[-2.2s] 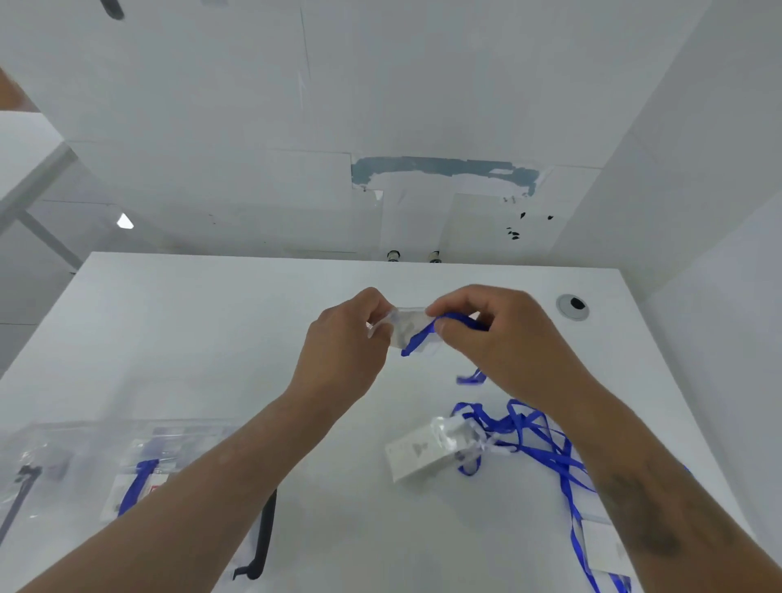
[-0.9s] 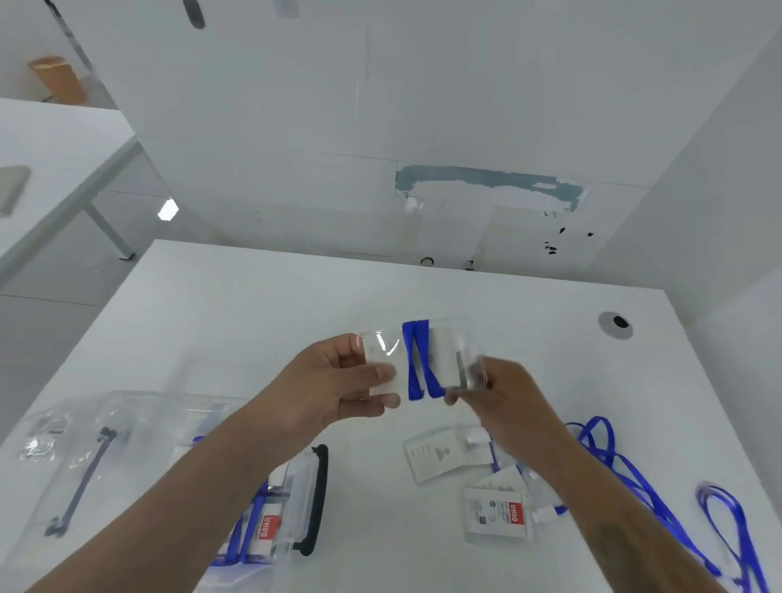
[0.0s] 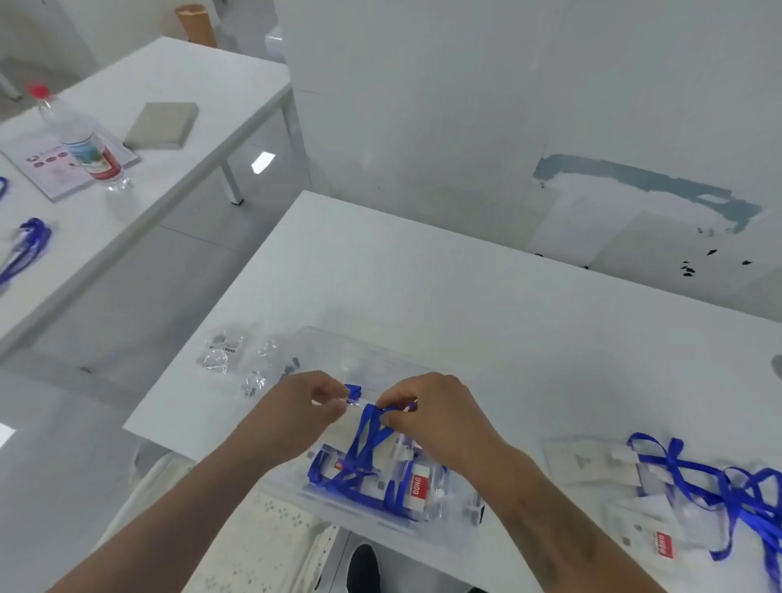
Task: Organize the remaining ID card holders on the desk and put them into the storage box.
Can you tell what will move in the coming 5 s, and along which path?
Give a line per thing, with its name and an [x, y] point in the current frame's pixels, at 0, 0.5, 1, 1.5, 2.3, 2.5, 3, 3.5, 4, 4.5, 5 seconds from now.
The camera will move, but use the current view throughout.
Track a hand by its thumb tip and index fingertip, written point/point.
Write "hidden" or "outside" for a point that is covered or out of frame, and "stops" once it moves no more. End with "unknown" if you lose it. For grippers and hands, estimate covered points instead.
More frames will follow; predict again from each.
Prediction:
ID card holder with blue lanyard: [364, 437] [336, 449] [352, 466] stops
red-label ID card holder with blue lanyard: [644, 537] [644, 537] [644, 537] [644, 537] [664, 524] [715, 522] [729, 338] [761, 343] [763, 347] [739, 421] [607, 377]
left hand: [345, 399]/[348, 399] [306, 424]/[326, 420] [370, 401]/[383, 397] [620, 462]/[631, 454] [638, 524]/[623, 509] [679, 511]/[674, 514] [720, 344]/[716, 342] [710, 333]/[713, 345] [744, 349]/[734, 346] [680, 395]/[684, 400] [566, 367]/[556, 374]
right hand: [383, 413]/[372, 405] [351, 435]/[344, 441] [373, 419]/[370, 410] [663, 490]/[651, 473] [683, 540]/[678, 528] [727, 522]/[729, 521] outside [749, 371]/[717, 371] [753, 391]/[753, 400] outside [656, 424]/[631, 414]

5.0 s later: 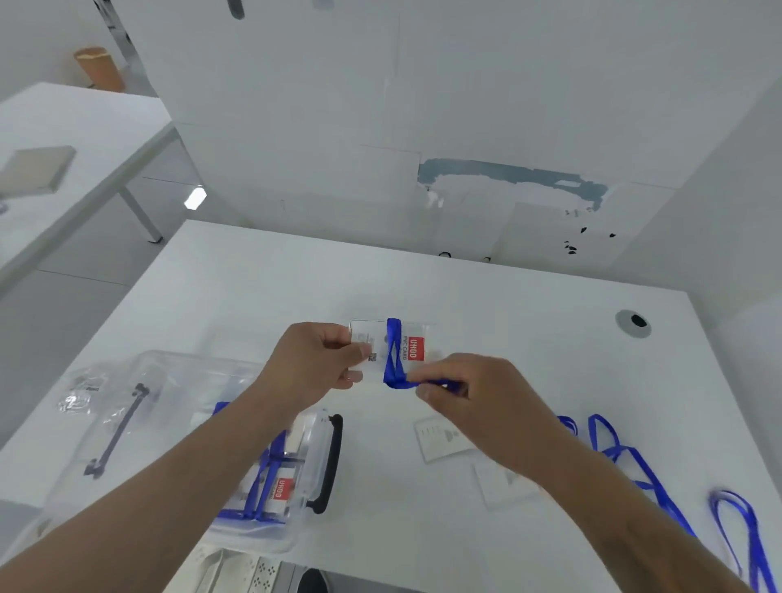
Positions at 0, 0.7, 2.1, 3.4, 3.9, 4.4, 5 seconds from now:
red-label ID card holder with blue lanyard: [393, 350] [243, 420] hidden [282, 420] stops
ID card holder with blue lanyard: [442, 438] [442, 438] [442, 438] [456, 420] [491, 346] [499, 346] [486, 325]
left hand: [367, 348]/[363, 356] [223, 418]/[212, 423] [293, 369]/[296, 366] [439, 424]/[447, 419] [484, 330]/[490, 326] [490, 327]/[498, 326] [474, 313]/[476, 307]
right hand: [421, 383]/[405, 378] [248, 404]/[248, 394] [384, 381]/[380, 368] [473, 408]/[470, 400] [549, 351]/[520, 361] [521, 356]/[518, 370] [489, 377]/[473, 386]

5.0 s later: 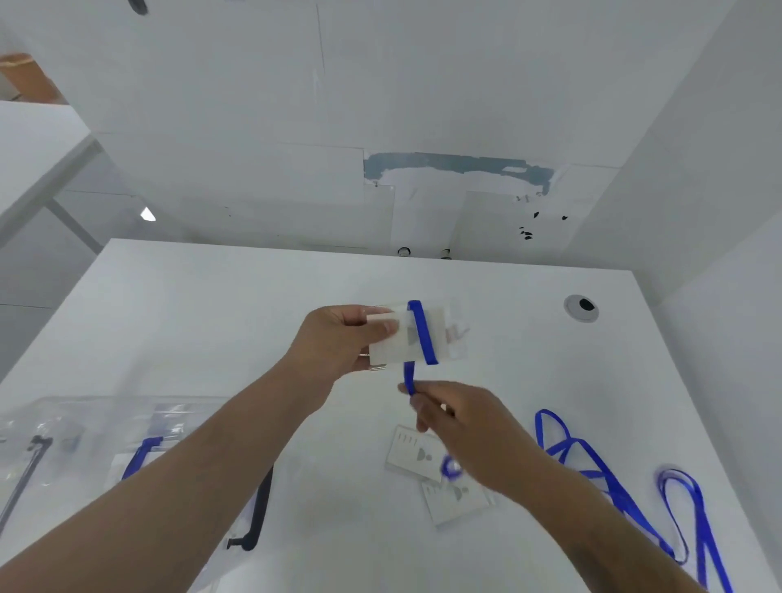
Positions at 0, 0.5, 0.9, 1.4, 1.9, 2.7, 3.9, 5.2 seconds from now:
ID card holder with blue lanyard: [413, 335] [390, 413] [334, 383] [236, 447] [163, 511] [177, 531] stops
ID card holder with blue lanyard: [415, 452] [415, 452] [415, 452] [415, 452] [415, 452] [415, 452] [427, 459] [464, 298]
left hand: [396, 325]/[398, 318] [377, 388]/[383, 379] [315, 369]/[317, 362] [223, 423]/[228, 419] [141, 495]/[142, 488] [151, 463]/[159, 456] [410, 457]/[407, 428] [441, 286]/[446, 291]
right hand: [413, 393]/[400, 403] [408, 365]/[411, 360] [351, 451]/[332, 473] [257, 413]/[251, 410] [192, 472]/[186, 470] [169, 460]/[159, 460] [456, 463]/[464, 456] [461, 351]/[451, 360]

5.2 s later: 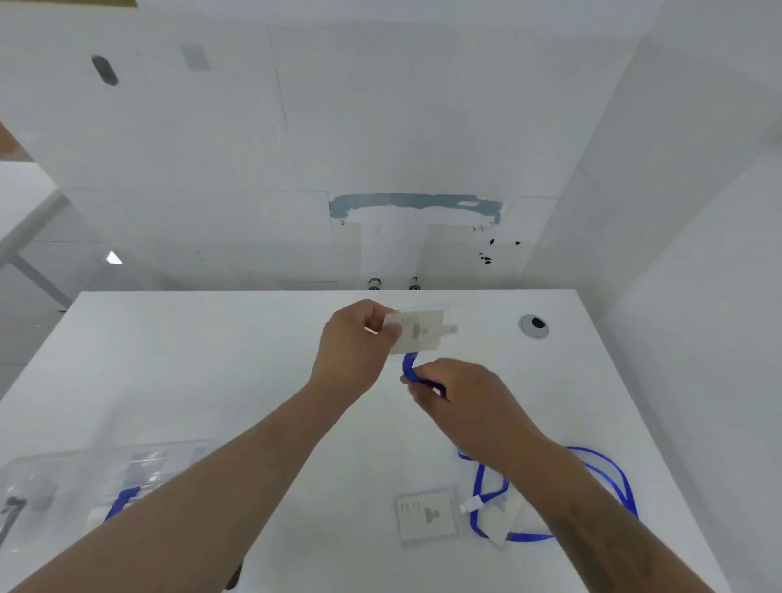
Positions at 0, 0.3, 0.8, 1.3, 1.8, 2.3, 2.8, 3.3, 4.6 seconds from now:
ID card holder with blue lanyard: [414, 330] [419, 381] [374, 363] [339, 390] [253, 475] [120, 516] [107, 517] stops
left hand: [394, 322]/[397, 325] [398, 369]/[405, 366] [351, 359]/[350, 356] [304, 397]/[310, 390] [229, 459]/[232, 453] [93, 509]/[92, 504] [82, 507]/[77, 471] [89, 502]/[93, 471] [414, 515]/[411, 487]
right hand: [413, 378]/[406, 385] [445, 326]/[435, 324] [387, 419]/[387, 448] [370, 424]/[361, 443] [250, 448]/[248, 444] [123, 475]/[116, 479] [108, 508]/[101, 505] [110, 533]/[99, 507] [438, 507]/[438, 489]

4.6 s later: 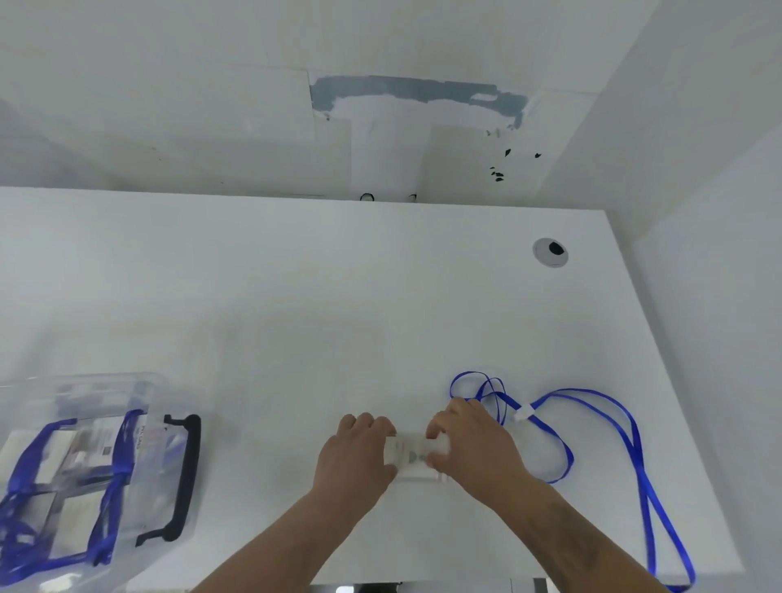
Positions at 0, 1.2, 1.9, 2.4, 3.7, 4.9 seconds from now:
ID card holder with blue lanyard: [414, 456] [357, 316] [323, 308] [321, 301] [79, 510] hidden
red-label ID card holder with blue lanyard: [288, 408] [288, 408] [288, 408] [288, 408] [288, 408] [298, 428]
left hand: [395, 458]/[394, 427] [323, 312]/[327, 309] [309, 310]/[308, 305] [274, 314]/[278, 308] [46, 503]/[6, 536] [272, 420]/[304, 386]
right hand: [423, 451]/[425, 432] [387, 263]/[384, 266] [336, 328]/[324, 334] [317, 379]/[297, 402] [126, 475]/[112, 482] [309, 433]/[320, 430]

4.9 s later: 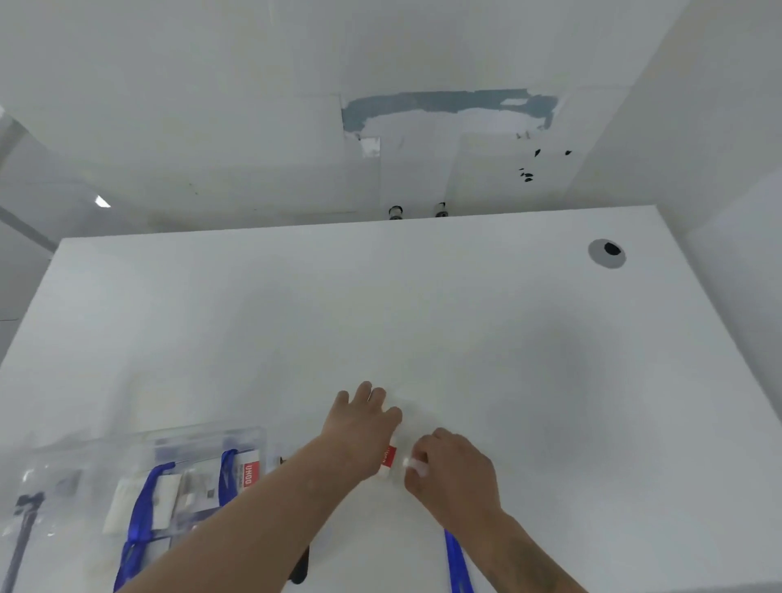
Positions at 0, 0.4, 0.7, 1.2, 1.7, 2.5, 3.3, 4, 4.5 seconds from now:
red-label ID card holder with blue lanyard: [386, 452] [422, 401] [444, 332] [458, 283] [469, 344] [446, 383] [323, 472] [164, 533] [150, 567]
left hand: [366, 447]/[389, 410] [418, 397]/[417, 385] [435, 321]/[423, 292] [463, 260]/[453, 234] [463, 318]/[455, 296] [436, 364]/[433, 343] [315, 438]/[313, 416] [110, 527]/[106, 505] [103, 546]/[133, 518]
right hand: [408, 459]/[414, 454] [470, 404]/[472, 386] [520, 312]/[516, 293] [453, 354]/[428, 361] [483, 261]/[478, 260] [467, 338]/[463, 354] [330, 452]/[343, 422] [158, 511]/[163, 498] [125, 542]/[142, 534]

